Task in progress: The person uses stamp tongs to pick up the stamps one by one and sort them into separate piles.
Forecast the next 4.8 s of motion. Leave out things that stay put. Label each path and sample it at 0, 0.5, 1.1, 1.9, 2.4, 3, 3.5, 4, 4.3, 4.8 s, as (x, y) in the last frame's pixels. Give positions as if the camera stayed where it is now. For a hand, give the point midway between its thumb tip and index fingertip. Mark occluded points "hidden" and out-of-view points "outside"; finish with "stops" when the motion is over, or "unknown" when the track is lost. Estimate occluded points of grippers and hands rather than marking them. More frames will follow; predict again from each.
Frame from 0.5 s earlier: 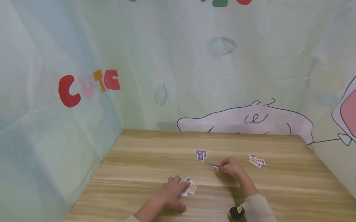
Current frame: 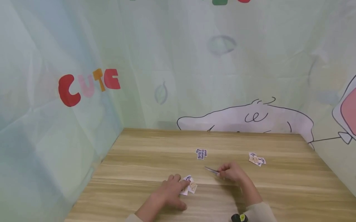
metal stamp tongs: (215, 171) (212, 178) (208, 185) (206, 186) (204, 184) (205, 184) (207, 183) (213, 183) (217, 182) (225, 180)
cream illustrated stamp: (190, 181) (190, 181) (190, 181) (191, 179) (191, 179) (193, 177) (195, 178) (201, 177) (205, 176) (212, 173)
left hand: (182, 193) (182, 190) (181, 189) (183, 191) (183, 191) (182, 191) (183, 191) (182, 195) (182, 199) (183, 203)
right hand: (211, 172) (210, 179) (207, 186) (204, 186) (201, 185) (201, 184) (205, 184) (210, 185) (214, 185) (221, 182)

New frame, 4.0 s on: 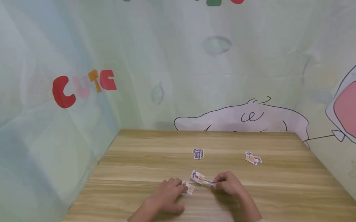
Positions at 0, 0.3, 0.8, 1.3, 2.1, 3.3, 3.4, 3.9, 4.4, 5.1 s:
metal stamp tongs: (210, 183) (214, 182) (221, 180) (229, 177) (243, 177) (256, 175) (256, 175) (258, 170) stops
cream illustrated stamp: (197, 177) (202, 175) (209, 173) (216, 169) (230, 166) (244, 163) (245, 162) (246, 159) stops
left hand: (179, 195) (179, 199) (180, 203) (182, 204) stops
right hand: (207, 184) (211, 184) (218, 182) (225, 179) (238, 178) (252, 176) (252, 175) (253, 170) (252, 168) (254, 171)

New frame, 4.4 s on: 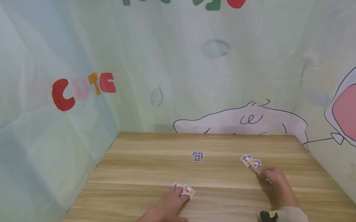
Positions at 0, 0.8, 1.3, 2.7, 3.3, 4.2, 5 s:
metal stamp tongs: (258, 172) (259, 173) hidden (250, 180) (239, 181) (225, 186) (216, 190)

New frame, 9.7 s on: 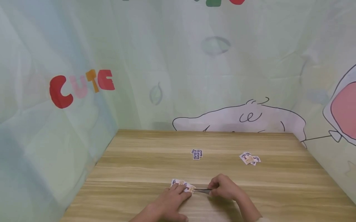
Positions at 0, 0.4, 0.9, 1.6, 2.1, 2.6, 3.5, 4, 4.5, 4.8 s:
metal stamp tongs: (205, 191) (207, 191) (204, 190) (204, 189) (209, 192) (213, 191) (225, 188) (231, 186) (238, 184) (241, 182)
cream illustrated stamp: (189, 188) (189, 188) (188, 187) (189, 187) (193, 185) (197, 184) (210, 180) (216, 178) (223, 175) (226, 172)
left hand: (184, 204) (184, 203) (183, 202) (183, 203) (181, 201) (176, 197) (169, 195) stops
right hand: (202, 191) (205, 192) (202, 191) (202, 189) (207, 192) (211, 193) (223, 190) (229, 189) (235, 187) (238, 185)

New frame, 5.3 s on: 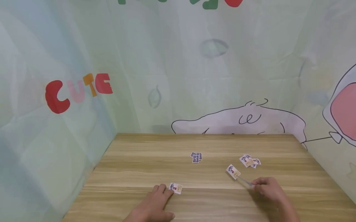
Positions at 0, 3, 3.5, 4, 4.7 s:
cream illustrated stamp: (233, 172) hidden (262, 171) stops

